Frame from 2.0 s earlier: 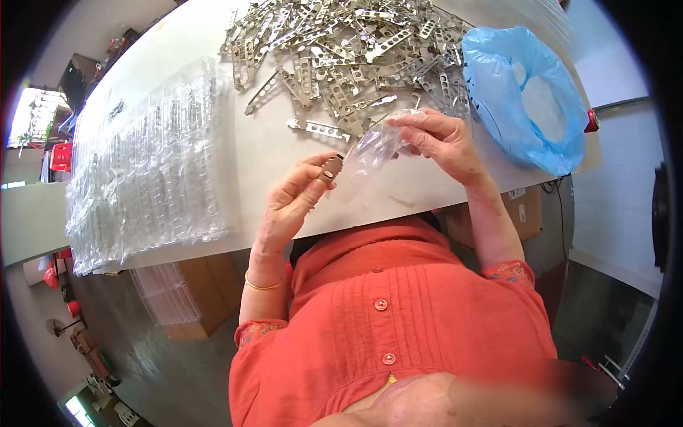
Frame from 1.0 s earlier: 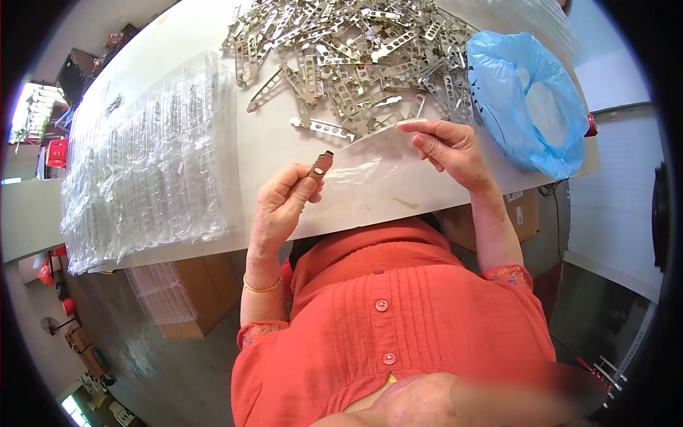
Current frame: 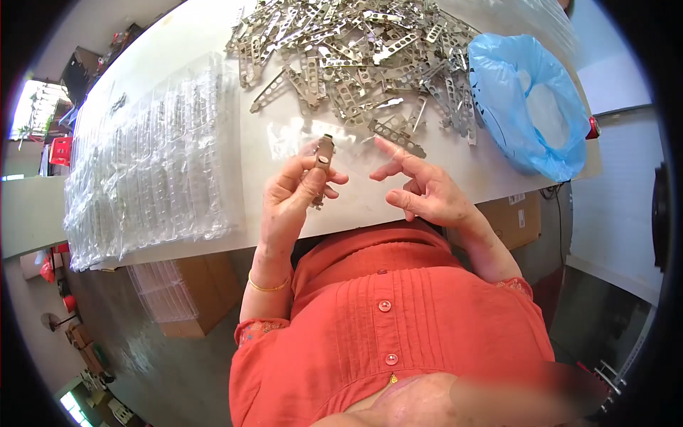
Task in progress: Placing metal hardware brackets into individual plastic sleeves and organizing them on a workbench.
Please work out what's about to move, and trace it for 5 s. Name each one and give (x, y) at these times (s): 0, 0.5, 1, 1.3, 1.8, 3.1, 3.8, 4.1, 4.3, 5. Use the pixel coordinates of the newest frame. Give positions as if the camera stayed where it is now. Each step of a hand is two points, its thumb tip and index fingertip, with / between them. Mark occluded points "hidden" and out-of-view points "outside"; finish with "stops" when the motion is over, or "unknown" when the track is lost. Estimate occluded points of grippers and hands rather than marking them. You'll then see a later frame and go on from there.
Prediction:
perforated metal bracket: (321, 171) (314, 158) (321, 161) (343, 170) (328, 187) (349, 181) (344, 172) (348, 173) (346, 170) (340, 178)
clear plastic sleeve: (318, 141) (325, 137) (346, 157) (361, 169) (378, 114) (361, 148) (350, 145) (358, 150) (358, 147) (347, 154)
left hand: (321, 170)/(332, 167) (313, 156)/(326, 159) (320, 157)/(332, 164) (345, 166)/(353, 175) (326, 184)/(337, 191) (351, 182)/(345, 153) (344, 174)/(345, 150) (347, 171)/(349, 154) (340, 168)/(342, 153) (338, 183)/(338, 172)
right hand: (393, 197)/(383, 143) (387, 215)/(371, 159) (406, 181)/(395, 170) (373, 183)/(366, 174) (390, 121)/(391, 132) (374, 143)/(370, 146) (353, 176)/(345, 162) (361, 180)/(353, 159) (358, 183)/(352, 158) (359, 190)/(350, 163)

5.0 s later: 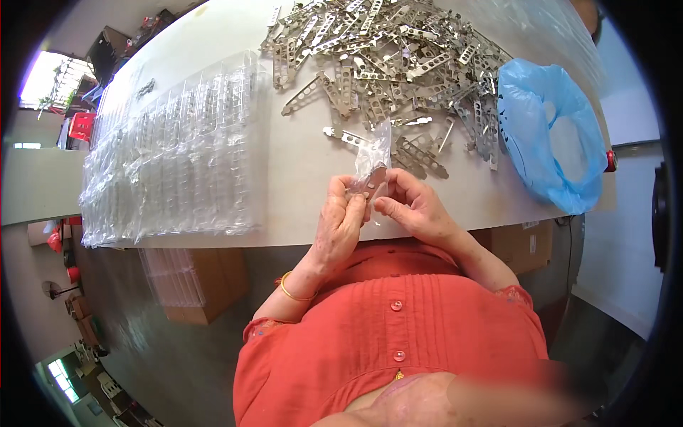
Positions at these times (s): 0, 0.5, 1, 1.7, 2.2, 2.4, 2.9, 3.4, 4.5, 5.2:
clear plastic sleeve: (372, 167) (377, 156) (358, 165) (361, 169) (368, 170) stops
left hand: (361, 194)/(362, 182) (357, 189)/(365, 181) (354, 189)/(359, 194) (355, 192)/(358, 200) (359, 190)/(362, 199) (361, 190)/(363, 200) (360, 191)/(361, 201) (362, 192)/(363, 201) (364, 199)/(367, 208) (361, 196)/(366, 201)
right hand: (381, 202)/(375, 175) (381, 204)/(376, 161) (440, 156)/(442, 151) (558, 97)/(555, 94) (636, 174)/(635, 173) (636, 181)/(635, 180) (631, 192)/(629, 190) (612, 149)/(613, 149) (425, 208)/(427, 204) (401, 216)/(402, 195)

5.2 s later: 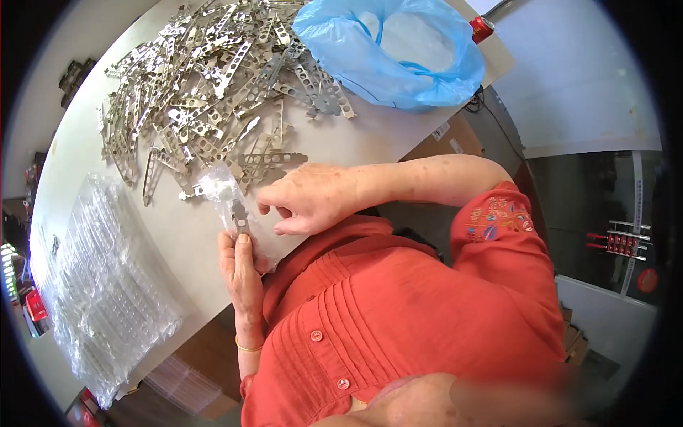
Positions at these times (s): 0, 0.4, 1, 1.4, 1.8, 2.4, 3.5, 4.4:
perforated metal bracket: (243, 228) (249, 229) (256, 226) (264, 223) (261, 226) (269, 219) (270, 203) (274, 222)
clear plastic sleeve: (235, 210) (242, 212) (264, 210) (267, 213) (272, 220) (272, 214) (270, 209) (270, 230)
left hand: (242, 235)/(250, 236) (249, 234)/(256, 235) (251, 231)/(261, 235) (259, 232)/(267, 238) (256, 231)/(264, 227) (273, 228)/(280, 232) (267, 231)/(252, 229) (242, 234)/(244, 233)
right hand: (284, 229)/(274, 208) (264, 224)/(268, 218) (278, 240)/(279, 239) (268, 233)/(258, 229) (268, 244)/(254, 230) (273, 221)/(274, 218) (278, 181)/(280, 184) (282, 197)/(283, 200)

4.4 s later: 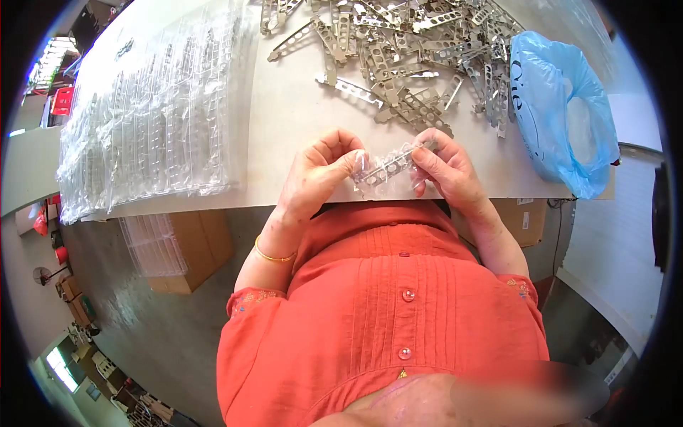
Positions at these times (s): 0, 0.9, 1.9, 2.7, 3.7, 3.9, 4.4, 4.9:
perforated metal bracket: (395, 164) (396, 144) (405, 140) (406, 139) (396, 143) (399, 141) (398, 141) (408, 148)
clear plastic sleeve: (388, 169) (390, 148) (396, 145) (381, 146) (392, 146) (395, 145) (394, 145) (400, 156)
left hand: (362, 151)/(362, 152) (367, 158)/(364, 153) (358, 154)/(355, 151) (318, 133)/(316, 130) (360, 152)/(362, 137) (360, 150)/(362, 133) (360, 153)/(358, 149) (373, 162)/(374, 161)
right hand: (421, 150)/(416, 153) (428, 136)/(421, 136) (432, 135)/(426, 136) (433, 137)/(428, 134) (428, 137)/(424, 134) (427, 137)/(424, 134) (426, 136)/(422, 129) (432, 139)/(429, 131)

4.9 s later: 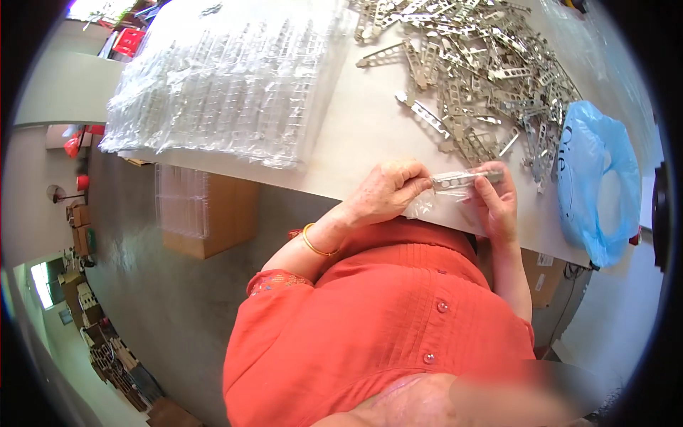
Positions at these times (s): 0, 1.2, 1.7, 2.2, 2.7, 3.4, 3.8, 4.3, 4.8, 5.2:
perforated metal bracket: (461, 180) (454, 190) (179, 89) (180, 92) (186, 101) hidden hidden hidden hidden hidden
clear plastic sleeve: (452, 186) (451, 193) (179, 92) (180, 95) (185, 103) hidden hidden hidden hidden hidden
left hand: (429, 184)/(428, 183) (426, 194)/(425, 190) (181, 112)/(180, 110) (179, 110)/(178, 111) (189, 115)/(187, 117) (190, 117)/(190, 116) (207, 105)/(200, 92) (426, 217)/(433, 170) (420, 199)/(445, 167) (422, 192)/(447, 163)
right hand: (483, 178)/(482, 171) (469, 197)/(470, 173) (470, 189)/(465, 176) (470, 187)/(465, 176) unknown

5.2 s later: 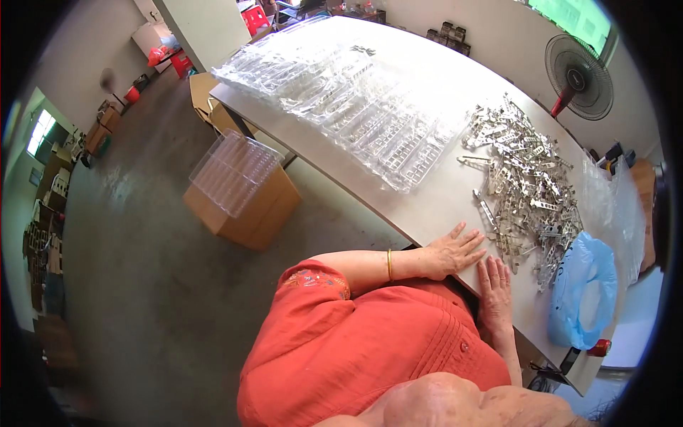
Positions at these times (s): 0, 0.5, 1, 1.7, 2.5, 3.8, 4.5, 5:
right hand: (490, 291)/(485, 262) (489, 293)/(484, 264) (481, 290)/(480, 265) (467, 302)/(475, 271) (494, 276)/(498, 255) (525, 162)/(527, 162) (534, 170)/(534, 167) (533, 207)/(535, 200)

